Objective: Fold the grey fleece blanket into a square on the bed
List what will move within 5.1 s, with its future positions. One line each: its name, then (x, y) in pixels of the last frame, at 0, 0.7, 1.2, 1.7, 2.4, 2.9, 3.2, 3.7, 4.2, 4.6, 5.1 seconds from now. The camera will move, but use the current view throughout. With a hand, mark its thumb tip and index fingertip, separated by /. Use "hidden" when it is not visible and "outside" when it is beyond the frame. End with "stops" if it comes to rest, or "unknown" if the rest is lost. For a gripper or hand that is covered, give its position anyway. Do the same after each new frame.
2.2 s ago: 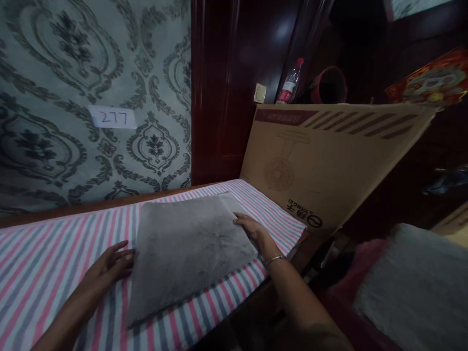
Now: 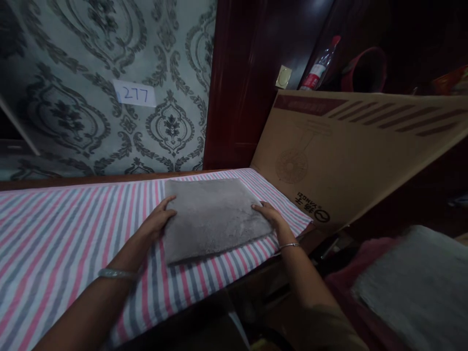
grey fleece blanket: (214, 214) (151, 237) (147, 240) (152, 238) stops
left hand: (178, 211)/(175, 196) (88, 237)/(89, 225) (93, 224)/(89, 217) (129, 223)/(122, 211) (130, 225)/(128, 210) (130, 224)/(129, 210) (168, 205)/(164, 193) (173, 205)/(167, 196) (125, 225)/(117, 213) (151, 218)/(151, 202) (153, 238)/(144, 223)
right hand: (252, 205)/(253, 204) (211, 215)/(214, 208) (210, 219)/(213, 205) (162, 210)/(164, 196) (147, 223)/(142, 210) (186, 196)/(186, 188) (188, 199)/(186, 192) (189, 200)/(186, 193) (188, 200)/(186, 194) (192, 198)/(189, 195) (194, 205)/(190, 197)

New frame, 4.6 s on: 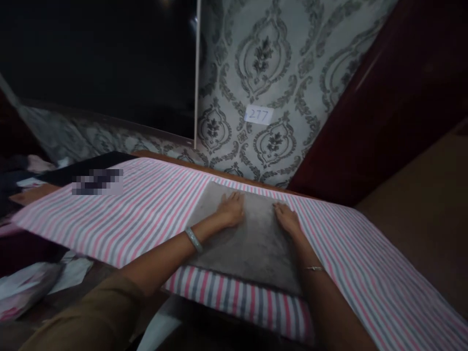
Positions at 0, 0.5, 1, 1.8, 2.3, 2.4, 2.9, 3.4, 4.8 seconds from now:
left hand: (243, 211)/(244, 198) (239, 229)/(234, 212) (215, 232)/(213, 215) (233, 270)/(232, 240) (251, 237)/(255, 219) (266, 236)/(270, 218) (284, 280)/(301, 268) (287, 243)/(293, 235) (283, 215)/(284, 203)
right hand: (276, 209)/(272, 205) (276, 217)/(273, 207) (276, 219)/(274, 208) (277, 228)/(272, 216) (292, 226)/(284, 212) (292, 227)/(283, 213) (293, 226)/(283, 214) (296, 222)/(288, 211) (299, 220)/(300, 201)

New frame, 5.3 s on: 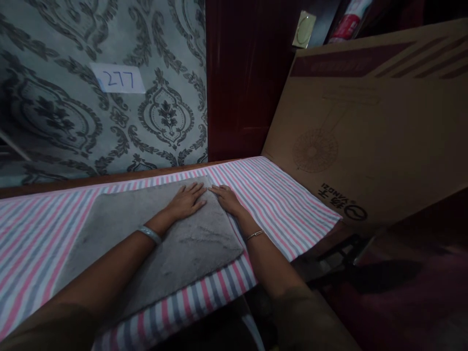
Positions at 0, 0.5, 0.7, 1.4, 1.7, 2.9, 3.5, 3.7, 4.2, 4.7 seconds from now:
left hand: (206, 202)/(207, 189) (225, 292)/(242, 254) (222, 294)/(239, 263) (196, 202)/(200, 191) (187, 198)/(188, 187) (139, 217)/(135, 204) (143, 215)/(144, 202) (167, 203)/(169, 190) (196, 217)/(202, 201) (166, 332)/(191, 283)
right hand: (220, 198)/(208, 188) (221, 198)/(208, 189) (221, 197)/(209, 188) (198, 207)/(199, 191) (198, 208)/(199, 192) (178, 197)/(178, 187) (195, 179)/(194, 175) (203, 173)/(201, 171) (202, 171)/(198, 173) (196, 176)/(195, 176)

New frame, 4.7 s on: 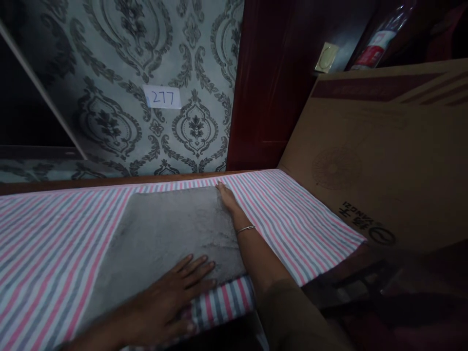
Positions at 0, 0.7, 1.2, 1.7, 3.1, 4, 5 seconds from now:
left hand: (194, 325)/(218, 282) (162, 259)/(168, 234) (146, 247)/(145, 230) unknown
right hand: (219, 182)/(215, 182) (215, 252)/(210, 229) (232, 252)/(228, 233) (210, 208)/(211, 197) (188, 250)/(180, 229) (151, 264)/(142, 243) (196, 203)/(197, 193)

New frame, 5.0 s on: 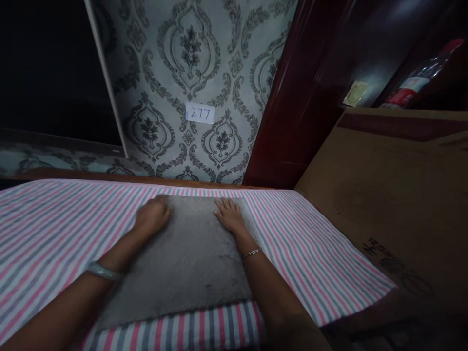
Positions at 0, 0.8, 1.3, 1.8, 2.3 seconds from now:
left hand: (171, 207)/(168, 198) (183, 211)/(181, 201) (161, 236)/(159, 221) (175, 279)/(177, 248) (162, 280)/(161, 249)

